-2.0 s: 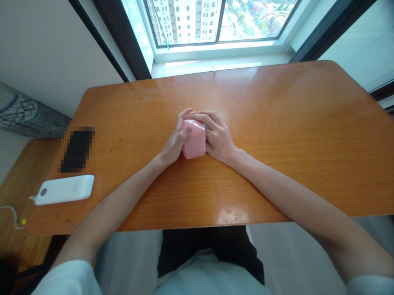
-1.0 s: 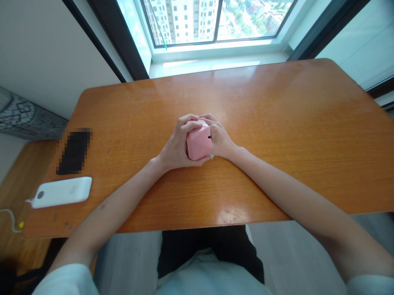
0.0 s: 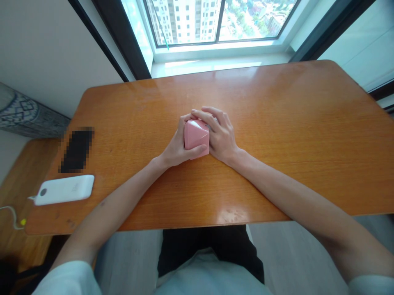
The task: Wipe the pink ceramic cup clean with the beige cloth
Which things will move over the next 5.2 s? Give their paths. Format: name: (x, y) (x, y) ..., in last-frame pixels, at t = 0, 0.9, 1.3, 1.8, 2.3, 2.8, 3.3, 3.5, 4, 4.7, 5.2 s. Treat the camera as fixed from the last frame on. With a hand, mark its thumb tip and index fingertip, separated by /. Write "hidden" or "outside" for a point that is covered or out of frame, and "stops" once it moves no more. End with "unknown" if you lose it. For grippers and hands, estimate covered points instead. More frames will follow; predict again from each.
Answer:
beige cloth: (212, 135) (215, 153) (212, 157) (214, 156) (216, 155) (218, 155) (210, 122) (209, 125) (211, 138) (214, 156) (210, 123)
left hand: (206, 152)/(197, 119) (211, 172)/(201, 115) (211, 160)/(202, 124) (205, 153)/(197, 117) (209, 162)/(193, 110) (214, 163)/(204, 121) (209, 153)/(196, 115) (207, 154)/(196, 116) (208, 158)/(191, 110) (212, 160)/(205, 123) (208, 151)/(198, 118)
right hand: (198, 132)/(189, 124) (200, 138)/(208, 139) (195, 139)/(198, 143) (199, 130)/(188, 122) (195, 134)/(194, 134) (196, 136)/(207, 139) (198, 130)/(193, 130) (198, 131)/(190, 127) (196, 132)/(191, 128) (193, 139)/(196, 137) (201, 125)/(191, 113)

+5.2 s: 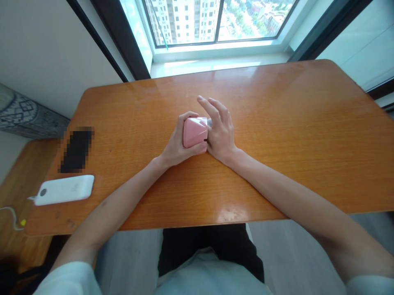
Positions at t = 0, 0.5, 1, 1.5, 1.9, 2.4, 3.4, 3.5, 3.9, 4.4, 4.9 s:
beige cloth: (209, 123) (212, 140) (214, 154) (209, 122) (211, 137) (213, 154) (210, 153) (210, 153) (209, 152) (211, 155) (207, 126)
left hand: (207, 150)/(197, 117) (206, 158)/(191, 110) (210, 162)/(200, 120) (208, 156)/(197, 119) (207, 154)/(197, 116) (207, 159)/(199, 115) (195, 143)/(188, 111) (195, 144)/(186, 109) (203, 157)/(192, 111) (205, 154)/(197, 119) (199, 140)/(195, 119)
right hand: (200, 125)/(190, 113) (194, 133)/(191, 127) (198, 137)/(205, 140) (196, 130)/(193, 128) (196, 130)/(190, 124) (195, 136)/(204, 140) (196, 132)/(186, 123) (195, 132)/(186, 124) (199, 134)/(201, 140) (193, 138)/(195, 140) (198, 130)/(194, 130)

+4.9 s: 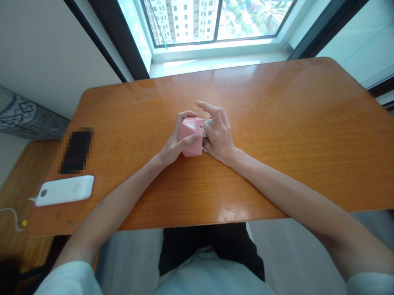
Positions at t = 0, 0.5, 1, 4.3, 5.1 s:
pink faceted ceramic cup: (191, 136) (182, 141) (181, 142) (184, 135) (186, 128)
beige cloth: (207, 125) (197, 146) (196, 149) (190, 121) (192, 117)
left hand: (199, 140)/(194, 118) (184, 132)/(190, 124) (180, 131)/(189, 120) (199, 134)/(189, 126) (199, 133)/(186, 114)
right hand: (198, 130)/(194, 130) (194, 140)/(186, 124) (194, 150)/(189, 148) (192, 133)/(183, 114) (197, 129)/(189, 104)

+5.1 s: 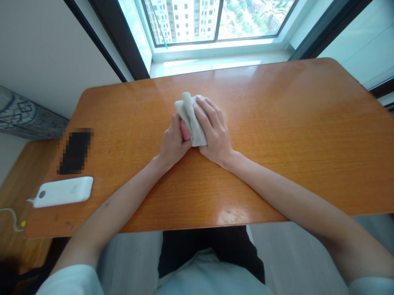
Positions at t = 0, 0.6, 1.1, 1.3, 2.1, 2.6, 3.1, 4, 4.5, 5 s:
beige cloth: (193, 118) (187, 122) (187, 122) (196, 113) (204, 112) (200, 115) (199, 115) (194, 121) (202, 115) (197, 118)
left hand: (199, 134)/(187, 115) (198, 134)/(189, 126) unknown
right hand: (197, 131)/(189, 105) (192, 135)/(179, 116) (190, 136)/(180, 113) (196, 127)/(197, 99) (198, 126)/(207, 93) (198, 129)/(196, 100) (199, 126)/(193, 102) (195, 131)/(186, 116) (200, 127)/(196, 103) (196, 132)/(191, 107)

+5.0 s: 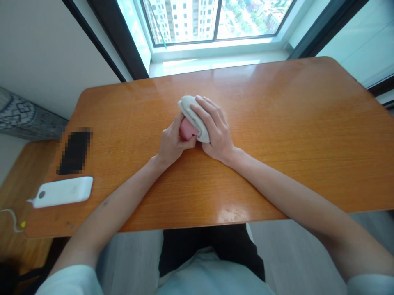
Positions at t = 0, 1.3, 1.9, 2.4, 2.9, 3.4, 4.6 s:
beige cloth: (196, 117) (194, 119) (203, 109) (203, 109) (197, 117) stops
right hand: (195, 131)/(191, 106) (195, 132)/(189, 109) (200, 124)/(197, 99) (202, 123)/(198, 100) (199, 128)/(193, 105) (198, 128)/(193, 105) (198, 130)/(191, 108)

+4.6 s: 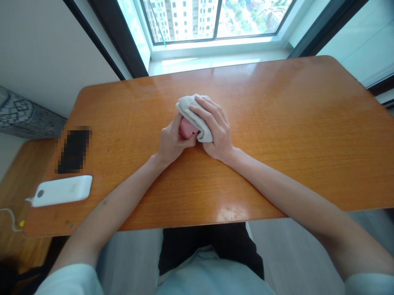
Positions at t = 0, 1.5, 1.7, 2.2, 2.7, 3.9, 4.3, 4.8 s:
beige cloth: (195, 116) (205, 107) (195, 115) (195, 114) (202, 107) stops
right hand: (198, 129)/(191, 106) (203, 117)/(197, 98) (198, 127)/(192, 105) (201, 124)/(194, 103) (202, 121)/(196, 99) stops

